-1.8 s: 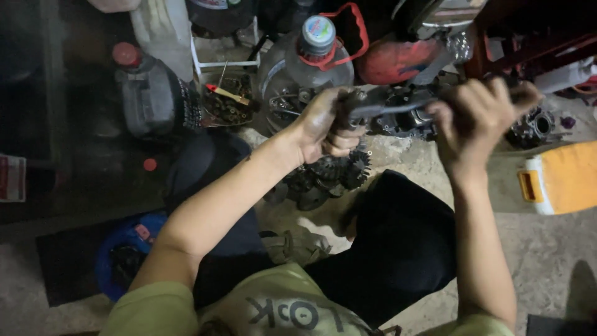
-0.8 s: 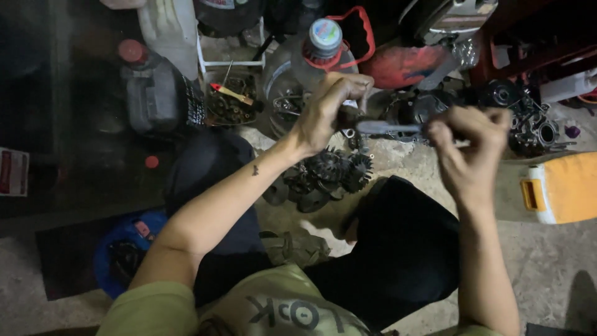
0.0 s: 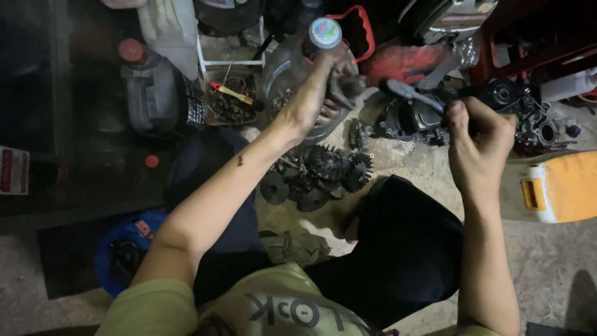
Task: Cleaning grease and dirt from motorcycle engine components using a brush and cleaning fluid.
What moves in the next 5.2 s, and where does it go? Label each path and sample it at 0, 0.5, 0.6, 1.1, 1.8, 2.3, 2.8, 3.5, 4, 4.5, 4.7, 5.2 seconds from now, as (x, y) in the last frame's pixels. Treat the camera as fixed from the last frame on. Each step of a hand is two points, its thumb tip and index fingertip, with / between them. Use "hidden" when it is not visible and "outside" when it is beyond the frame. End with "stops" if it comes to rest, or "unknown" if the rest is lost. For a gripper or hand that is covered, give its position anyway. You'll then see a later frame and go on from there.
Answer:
blue-grey toothbrush: (438, 107) (443, 103) (443, 104) (430, 113) (427, 104) (415, 118) (409, 126) (392, 139) (424, 130) (388, 141) (415, 132) (416, 127)
small metal engine part with flange and plunger: (347, 90) (361, 92) (361, 85) (354, 88) (360, 89) (344, 107) (347, 116) (356, 132) (353, 128) (356, 133) (352, 128) (348, 116)
left hand: (329, 57)/(353, 76) (356, 80)/(370, 76) (358, 76)/(372, 79) (349, 68)/(359, 69) (349, 77)/(363, 73) (343, 79)/(358, 95) (347, 91)/(359, 108) (358, 108)/(368, 126) (357, 103)/(364, 123) (361, 110)/(364, 123) (360, 106)/(367, 124) (348, 94)/(356, 108)
right hand: (455, 103)/(455, 139) (458, 95)/(455, 132) (456, 96)/(449, 129) (441, 106)/(452, 138) (440, 98)/(449, 136) (420, 115)/(425, 124) (423, 124)/(439, 126) (404, 134)/(426, 129) (423, 126)/(450, 121) (397, 131)/(429, 129) (417, 130)/(443, 120) (420, 123)/(443, 121)

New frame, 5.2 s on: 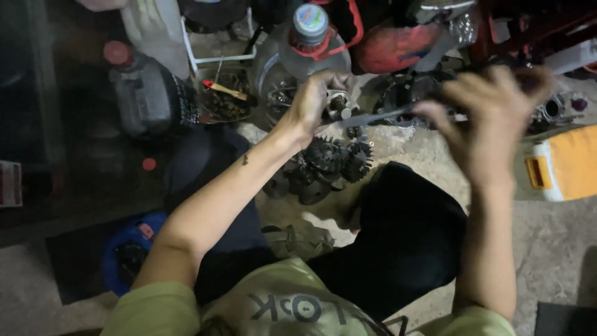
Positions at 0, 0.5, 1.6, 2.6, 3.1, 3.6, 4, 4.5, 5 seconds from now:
blue-grey toothbrush: (409, 110) (416, 103) (452, 79) (353, 83) (355, 89) (341, 91) (344, 97) (359, 95) (385, 106)
small metal engine part with flange and plunger: (338, 103) (335, 101) (323, 68) (313, 71) (312, 75) (315, 72) (315, 71) (310, 70) (327, 72)
left hand: (336, 80)/(345, 94) (336, 81)/(344, 94) (310, 49)/(330, 72) (298, 53)/(316, 66) (299, 55)/(319, 70) (291, 54)/(317, 70) (289, 49)/(314, 58) (298, 49)/(314, 66) (316, 55)/(335, 68)
right hand: (412, 105)/(437, 102) (421, 100)/(447, 99) (471, 82)/(458, 104) (369, 122)/(359, 81) (379, 135)/(366, 91) (373, 135)/(349, 96) (373, 139)/(350, 102) (388, 131)/(368, 98) (408, 115)/(394, 95)

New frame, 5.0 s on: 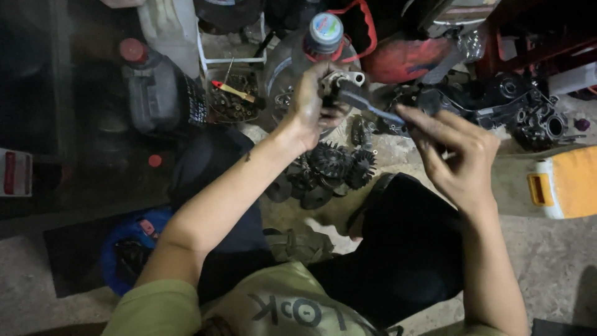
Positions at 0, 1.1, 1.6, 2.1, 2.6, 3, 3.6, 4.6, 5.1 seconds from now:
blue-grey toothbrush: (396, 119) (408, 128) (396, 126) (445, 119) (402, 123) (432, 129) (392, 127) (408, 131) (397, 128)
small metal engine part with flange and plunger: (340, 82) (363, 96) (363, 95) (336, 79) (352, 84) (341, 79) (370, 102) (357, 91) (367, 102)
left hand: (330, 65)/(348, 78) (348, 76)/(370, 71) (357, 69)/(377, 80) (326, 57)/(335, 27) (336, 62)/(350, 41) (326, 65)/(332, 33) (382, 89)/(385, 90) (348, 77)/(359, 48) (352, 74)/(375, 77)
right hand: (418, 128)/(406, 108) (417, 128)/(408, 118) (412, 131)/(405, 119) (453, 121)/(449, 111) (414, 123)/(407, 113) (441, 128)/(438, 115) (401, 132)/(396, 121) (425, 133)/(421, 121) (407, 129)/(402, 117)

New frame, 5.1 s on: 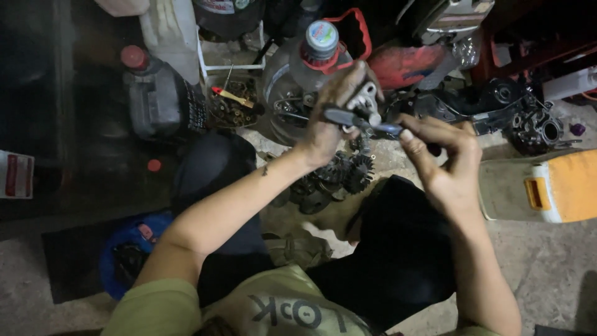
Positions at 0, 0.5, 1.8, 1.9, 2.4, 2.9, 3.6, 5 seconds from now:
blue-grey toothbrush: (392, 130) (404, 126) (410, 136) (403, 138) (421, 134) (436, 132) (442, 128) (430, 100)
small metal engine part with flange and plunger: (362, 105) (350, 89) (349, 92) (360, 103) (366, 117) (367, 119) (365, 120) (381, 110)
left hand: (347, 77)/(370, 80) (340, 68)/(360, 68) (344, 67)/(366, 80) (351, 86)/(369, 80) (369, 92)/(387, 82) (373, 92)/(388, 88) (368, 90)/(385, 79) (377, 92)/(402, 95)
right hand: (401, 131)/(396, 119) (409, 130)/(403, 118) (416, 139)/(413, 127) (419, 139)/(414, 127) (433, 138)/(431, 122) (446, 137)/(441, 121) (452, 131)/(448, 121) (396, 119)/(396, 119)

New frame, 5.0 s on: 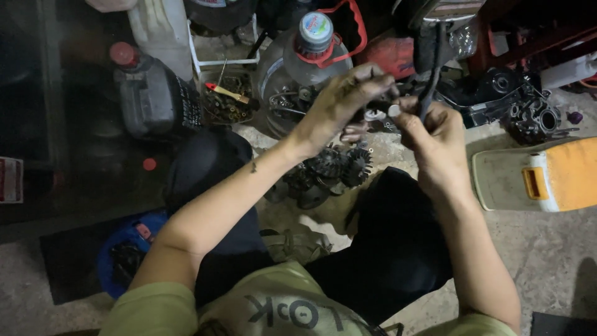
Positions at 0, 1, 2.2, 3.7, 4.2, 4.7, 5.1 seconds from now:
blue-grey toothbrush: (427, 93) (452, 102) (430, 130) (411, 142) (416, 139) (425, 131) (411, 146)
small metal engine part with flange and plunger: (377, 105) (360, 122) (366, 134) (368, 147) (369, 149) (360, 165) (359, 176)
left hand: (372, 87)/(398, 89) (365, 94)/(374, 102) (376, 105)/(390, 120) (383, 123)/(362, 135) (387, 123)/(357, 140) (375, 142)/(364, 157) (370, 155)/(355, 158)
right hand: (393, 114)/(392, 114) (476, 102)/(465, 138) (466, 104)/(456, 134) (446, 100)/(448, 129) (446, 100)/(452, 126) (454, 93)/(457, 120) (441, 91)/(450, 113)

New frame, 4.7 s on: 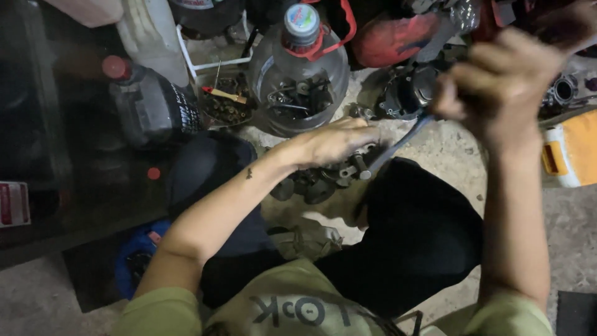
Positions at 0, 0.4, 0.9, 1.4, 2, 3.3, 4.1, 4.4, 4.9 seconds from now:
blue-grey toothbrush: (423, 120) (408, 137) (422, 121) (479, 85) (374, 115) (347, 93) (388, 106) (388, 110) (411, 99)
small metal engine part with flange and plunger: (358, 161) (358, 172) (359, 164) (356, 139) (321, 87) (327, 90) (294, 63) (327, 86) (340, 90)
left hand: (372, 135)/(362, 151) (369, 149)/(352, 154) (387, 137)/(352, 156) (372, 106)/(372, 130) (303, 65)/(325, 63) (305, 64)/(326, 51) (280, 37)/(306, 50) (321, 63)/(335, 77) (325, 67)/(345, 60)
right hand: (450, 78)/(456, 106) (436, 77)/(447, 99) (438, 79)/(440, 103) (545, 49)/(532, 86) (392, 115)/(390, 138) (380, 150)/(355, 98) (406, 120)/(392, 90) (409, 104)/(402, 103) (425, 88)/(426, 86)

